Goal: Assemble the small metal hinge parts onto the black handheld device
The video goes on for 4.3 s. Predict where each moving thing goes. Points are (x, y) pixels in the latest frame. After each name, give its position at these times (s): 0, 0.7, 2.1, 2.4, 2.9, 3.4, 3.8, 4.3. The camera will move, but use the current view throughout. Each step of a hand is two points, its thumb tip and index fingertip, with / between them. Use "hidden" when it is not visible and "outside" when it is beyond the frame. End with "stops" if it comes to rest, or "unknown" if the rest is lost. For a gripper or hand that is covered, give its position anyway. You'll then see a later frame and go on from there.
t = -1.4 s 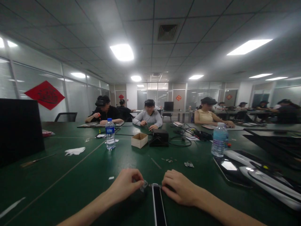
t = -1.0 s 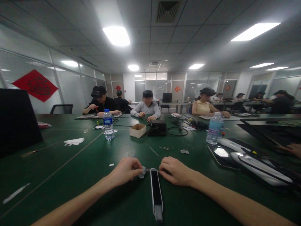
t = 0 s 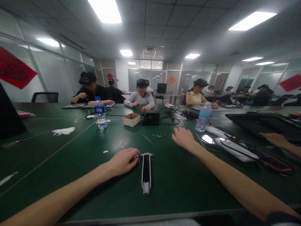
small metal hinge bracket: (173, 139) (171, 141) (155, 159) stops
right hand: (172, 135)/(175, 134) (168, 144)/(170, 140) (157, 152)/(155, 148) (166, 138)/(165, 133) (164, 140)/(162, 138) (166, 138)/(166, 139) (159, 146)/(157, 142) (153, 163)/(151, 156)

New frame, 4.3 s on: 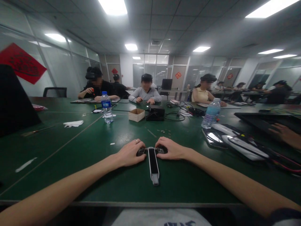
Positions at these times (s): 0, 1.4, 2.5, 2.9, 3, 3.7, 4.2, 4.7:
small metal hinge bracket: (161, 151) hidden (180, 138) stops
right hand: (158, 156)/(156, 149) (171, 138)/(170, 139) (160, 147)/(160, 149) (158, 147)/(159, 149) (158, 147)/(159, 149) (159, 150)/(159, 149) (158, 150)/(157, 149) (157, 151)/(155, 149)

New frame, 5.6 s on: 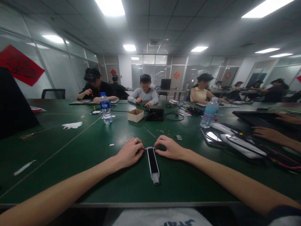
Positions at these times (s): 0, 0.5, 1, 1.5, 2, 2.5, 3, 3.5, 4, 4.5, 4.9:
right hand: (156, 151)/(155, 148) (157, 146)/(156, 144) (166, 133)/(165, 129) (167, 139)/(168, 140) (165, 141)/(166, 142) (158, 147)/(158, 148) (159, 150)/(157, 149) (158, 151)/(157, 149) stops

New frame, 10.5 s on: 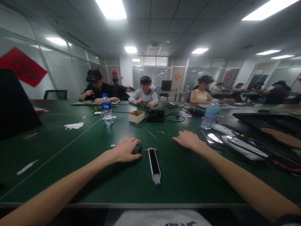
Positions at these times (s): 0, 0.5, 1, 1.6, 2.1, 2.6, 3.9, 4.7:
small metal hinge bracket: (175, 139) (169, 140) (163, 147) (163, 150) (162, 150) (160, 151) stops
left hand: (140, 155)/(141, 144) (142, 155)/(141, 150) (144, 156)/(145, 150) stops
right hand: (173, 137)/(179, 137) (169, 143)/(167, 139) (160, 151)/(160, 149) (163, 156)/(159, 149) (161, 155)/(158, 149) (158, 153)/(156, 148) (169, 137)/(169, 138) (158, 149)/(157, 149)

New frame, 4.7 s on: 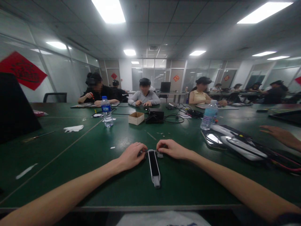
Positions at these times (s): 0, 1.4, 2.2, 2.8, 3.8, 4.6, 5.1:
right hand: (158, 150)/(157, 151) (158, 151)/(157, 151) (157, 150)/(156, 151) (157, 152)/(156, 151) (169, 135)/(168, 132) (172, 136)/(171, 137) (159, 145)/(158, 144)

